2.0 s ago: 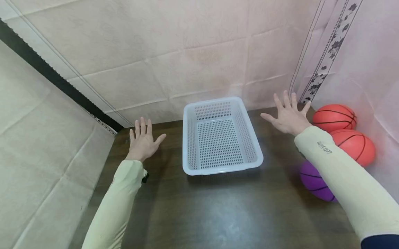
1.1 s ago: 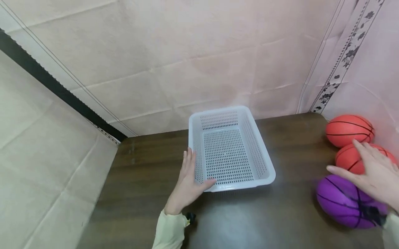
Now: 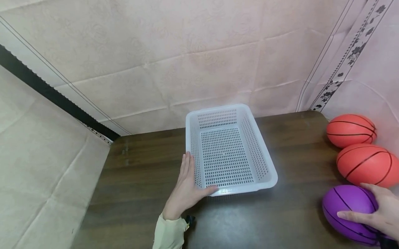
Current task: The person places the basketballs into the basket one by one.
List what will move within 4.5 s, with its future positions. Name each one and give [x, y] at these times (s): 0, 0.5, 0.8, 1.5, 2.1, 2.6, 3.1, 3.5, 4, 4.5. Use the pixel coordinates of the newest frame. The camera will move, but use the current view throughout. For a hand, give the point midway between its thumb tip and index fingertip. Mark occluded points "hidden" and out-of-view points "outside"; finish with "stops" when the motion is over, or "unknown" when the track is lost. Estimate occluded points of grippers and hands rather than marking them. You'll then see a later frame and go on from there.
small purple basketball: [352, 213] [349, 213] [339, 205] [305, 146] [299, 138] [297, 139] [297, 137] [292, 138] [289, 139] [286, 140]
right hand: [353, 195] [349, 196] [342, 189] [312, 139] [309, 133] [306, 135] [305, 133] [300, 135] [296, 136] [292, 137]

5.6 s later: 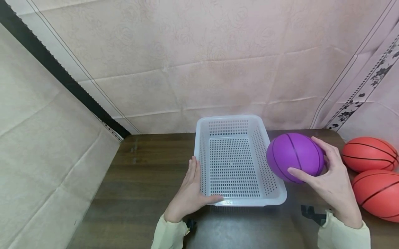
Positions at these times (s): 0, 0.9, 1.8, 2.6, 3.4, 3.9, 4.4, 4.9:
small purple basketball: [295, 158] [291, 158] [287, 159] [277, 162] [266, 166] [262, 168] [259, 170] [257, 171]
right hand: [300, 154] [297, 155] [292, 156] [281, 159] [267, 163] [262, 165] [258, 167] [255, 168]

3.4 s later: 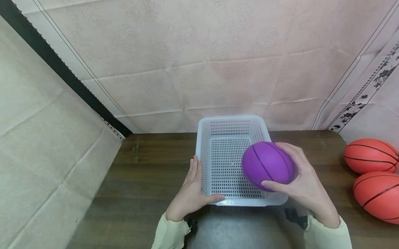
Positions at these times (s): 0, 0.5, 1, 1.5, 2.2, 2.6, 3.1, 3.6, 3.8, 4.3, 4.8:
small purple basketball: [268, 166] [264, 168] [261, 170] [259, 171] [256, 173] [254, 174] [252, 175] [245, 172] stops
right hand: [269, 164] [263, 166] [260, 167] [257, 168] [253, 170] [251, 170] [248, 171] [252, 164] [257, 161] [274, 156] [314, 150]

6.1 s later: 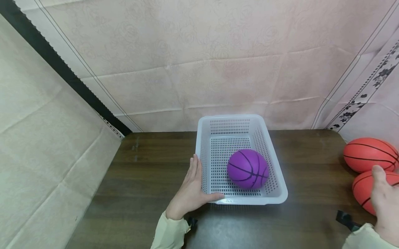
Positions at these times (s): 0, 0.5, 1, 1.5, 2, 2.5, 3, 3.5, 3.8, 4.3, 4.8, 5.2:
small red-orange basketball: [368, 193] [368, 193] [375, 191] [375, 191] [372, 192] [373, 191] [371, 189] [372, 189] [372, 188] [371, 186] [369, 181] [367, 175]
right hand: outside [395, 177] [394, 177] [394, 180] [390, 182] [379, 186] [378, 181] [381, 182] [382, 181] [383, 178] [382, 169] [381, 165]

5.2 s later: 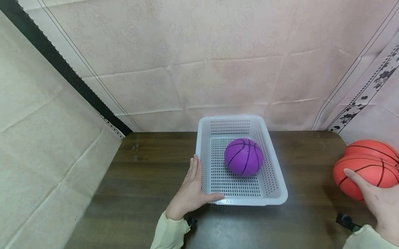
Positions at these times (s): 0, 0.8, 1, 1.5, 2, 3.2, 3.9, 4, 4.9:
small red-orange basketball: [367, 176] [360, 164] [359, 162] [355, 160] [348, 156] [341, 154] [333, 155] [331, 155] [304, 159]
right hand: [381, 167] [365, 161] [364, 160] [361, 158] [355, 157] [350, 155] [340, 158] [338, 159] [309, 163]

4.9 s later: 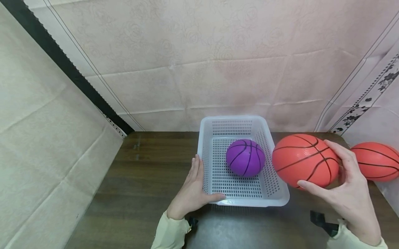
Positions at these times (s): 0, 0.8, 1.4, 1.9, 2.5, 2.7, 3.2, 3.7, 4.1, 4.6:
small red-orange basketball: [306, 161] [282, 168] [273, 173] [259, 175] [257, 166] [260, 168] [255, 174] [244, 174] stops
right hand: [312, 164] [286, 167] [276, 171] [260, 174] [257, 168] [260, 169] [253, 173] [262, 164] [286, 156] [381, 154]

